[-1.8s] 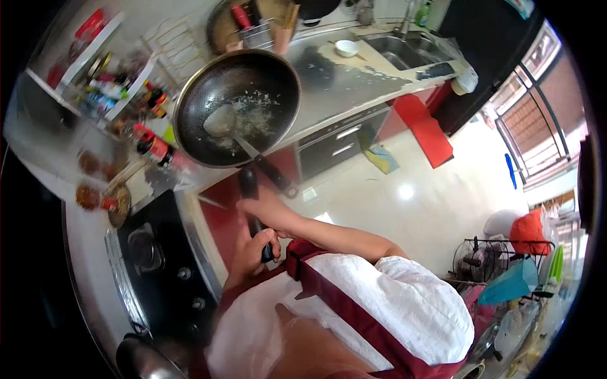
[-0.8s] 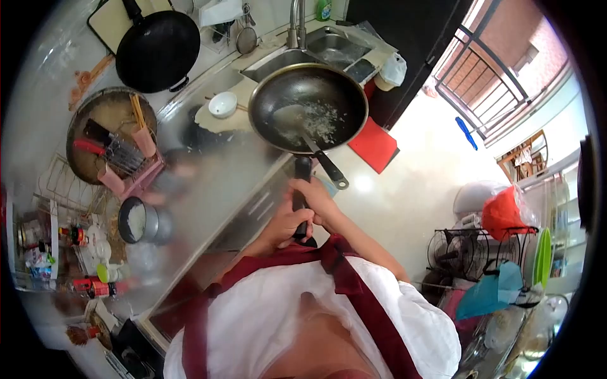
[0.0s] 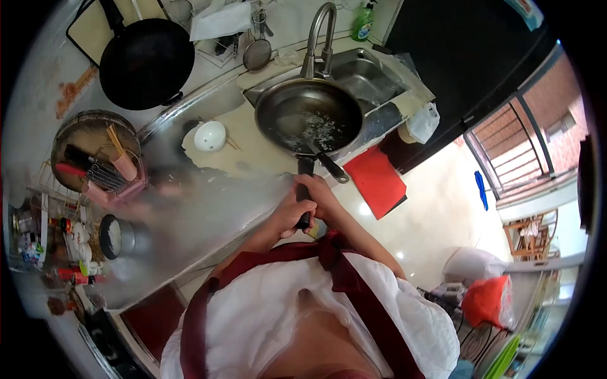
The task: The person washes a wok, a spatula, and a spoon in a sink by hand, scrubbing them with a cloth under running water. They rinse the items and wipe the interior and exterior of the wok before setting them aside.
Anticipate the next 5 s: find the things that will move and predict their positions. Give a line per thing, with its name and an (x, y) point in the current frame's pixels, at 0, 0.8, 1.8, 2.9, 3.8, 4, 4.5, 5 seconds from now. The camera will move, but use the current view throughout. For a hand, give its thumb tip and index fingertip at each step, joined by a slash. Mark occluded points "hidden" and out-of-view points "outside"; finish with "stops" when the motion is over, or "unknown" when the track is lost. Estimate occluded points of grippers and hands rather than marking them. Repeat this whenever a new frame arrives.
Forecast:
dark wok with black handle: (309, 117) (324, 92) (314, 90) (313, 92) (300, 84) (300, 84) (314, 91) (312, 96)
metal spatula with black handle: (312, 147) (312, 147) (319, 109) (327, 114) (334, 104) (335, 101) (335, 94) (333, 96)
left hand: (313, 201)/(312, 205) (353, 140)/(353, 145) (340, 121)/(341, 128) (330, 111)/(333, 114) (335, 125)/(326, 125) (331, 121)/(328, 123) (331, 120)/(336, 120) (340, 123)/(345, 127)
right hand: (299, 176)/(296, 186) (331, 130)/(330, 139) (328, 102)/(326, 94) (349, 103)/(348, 108) (354, 107)/(355, 109) (355, 104)/(357, 107) (353, 99)/(358, 103) (343, 101)/(347, 106)

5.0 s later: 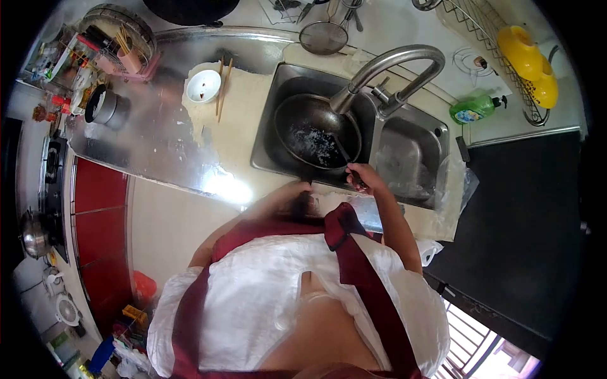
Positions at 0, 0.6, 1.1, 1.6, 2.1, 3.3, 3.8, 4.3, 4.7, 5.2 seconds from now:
metal spatula with black handle: (342, 151) (333, 147) (342, 137) stops
left hand: (311, 186)/(314, 193) (315, 188)/(312, 190) (303, 174)/(295, 182) (312, 106)/(318, 108) (314, 94)/(326, 98) (309, 108)/(322, 110) (321, 82)/(336, 83) (325, 92)/(337, 100) (332, 102)/(340, 106) (317, 101)/(324, 102)
right hand: (350, 164)/(348, 172) (332, 177)/(338, 179) (373, 85)/(388, 81) (358, 87)/(376, 73) (340, 96)/(328, 98) (335, 108)/(330, 104) (345, 91)/(335, 86) (337, 96)/(330, 99) (338, 108)/(333, 106) (341, 75)/(341, 67)

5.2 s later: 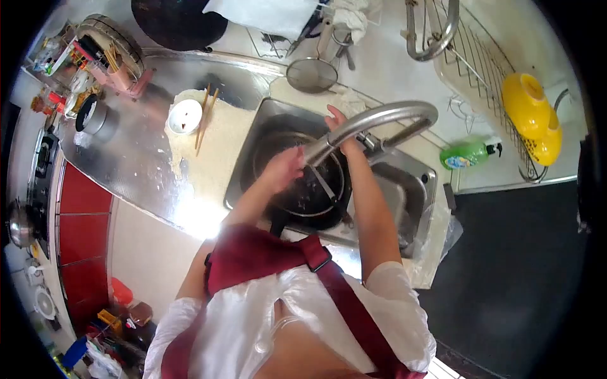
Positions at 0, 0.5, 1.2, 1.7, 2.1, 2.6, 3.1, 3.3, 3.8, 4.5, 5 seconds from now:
white long-handled dish brush: (324, 42) (324, 42) (324, 42) (324, 42) (324, 42) (324, 42) (324, 42) (324, 42) (312, 53) (303, 158) (327, 185)
round mesh strainer: (311, 76) (311, 76) (309, 75) (300, 77) (293, 76) (302, 90) (333, 95) (328, 87) stops
left hand: (295, 149)/(303, 149) (279, 150)/(286, 149) (259, 163)/(263, 160) (255, 164)/(261, 163) (257, 167)/(263, 166) (255, 167)/(262, 165) (257, 168)/(263, 168) (256, 168)/(262, 168) (249, 168)/(256, 167) (285, 150)/(294, 149) (317, 186)/(317, 186)
right hand: (325, 118)/(327, 109) (316, 74)/(312, 71) (322, 46)/(328, 46) (313, 56)/(318, 57) (312, 53)/(315, 54) (323, 60)/(322, 60) (348, 61)/(347, 64) (347, 61)/(353, 57) (309, 45)/(311, 48) (311, 166)/(305, 161) (328, 200)/(330, 186)

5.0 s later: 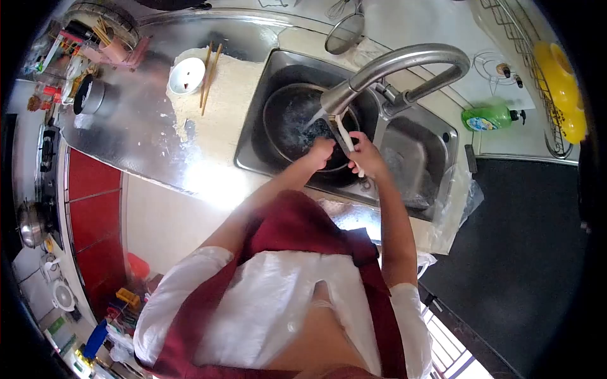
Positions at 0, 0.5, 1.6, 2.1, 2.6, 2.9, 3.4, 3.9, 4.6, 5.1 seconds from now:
metal spatula with black handle: (339, 141) (325, 155) (267, 152) (249, 145) (251, 134) (254, 135) (257, 141) stops
white long-handled dish brush: (346, 137) (362, 134) (320, 129) (304, 167) (313, 133) (318, 164) (295, 138) (329, 149) (301, 138) (331, 158)
left hand: (334, 139)/(334, 140) (325, 131)/(325, 137) (267, 185)/(268, 176) (241, 181)/(247, 167) (235, 162)/(236, 152) (238, 162)/(240, 152) stops
right hand: (347, 154)/(348, 139) (364, 156)/(367, 142) (329, 136)/(331, 132) (321, 171)/(322, 170) (321, 142)/(325, 139) (329, 170)/(332, 168) (302, 143)/(303, 140) (336, 159)/(339, 156) (308, 146)/(310, 143) (336, 164)/(337, 163)

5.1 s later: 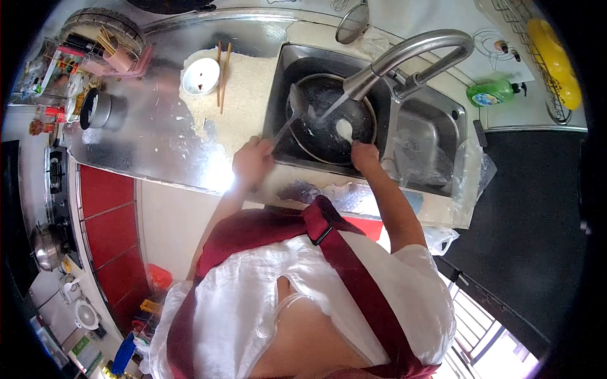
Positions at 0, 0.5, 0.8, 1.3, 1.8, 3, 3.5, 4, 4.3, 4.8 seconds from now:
white long-handled dish brush: (353, 143) (339, 138) (349, 126) (353, 132) (353, 132) (348, 134) (326, 113) (360, 132) (358, 157) (330, 126)
right hand: (357, 149)/(358, 149) (343, 146)/(345, 142) (353, 132)/(353, 129) (364, 106)/(365, 104) (383, 76)/(387, 69) (353, 149)/(353, 141) (332, 124)/(330, 115) (364, 142)/(363, 136) (364, 165)/(360, 155) (337, 134)/(334, 125)

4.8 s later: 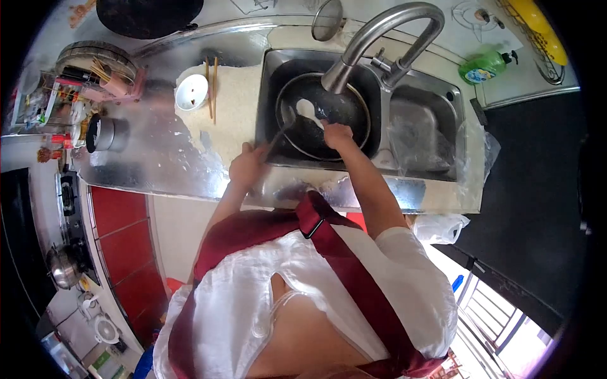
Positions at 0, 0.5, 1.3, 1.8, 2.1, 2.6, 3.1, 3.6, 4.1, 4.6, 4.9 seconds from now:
white long-handled dish brush: (321, 123) (352, 144) (344, 113) (334, 149) (327, 119) (348, 151) (325, 114) (342, 150) (327, 109) (327, 140) (336, 124)
left hand: (262, 168)/(264, 146) (263, 168)/(266, 149) (264, 167)/(264, 148) (265, 167)/(266, 145) (265, 166)/(266, 145) (263, 165)/(267, 148) (266, 165)/(266, 146) (266, 165)/(267, 146) (266, 165)/(266, 147) (262, 163)/(261, 144) (252, 144)/(254, 135)
right hand: (329, 131)/(326, 123) (361, 151)/(359, 147) (348, 121)/(350, 123) (344, 157)/(343, 155) (332, 126)/(333, 120) (359, 162)/(355, 155) (332, 126)/(331, 117) (355, 162)/(349, 152) (333, 122)/(335, 114) (337, 154)/(333, 143) (342, 135)/(341, 126)

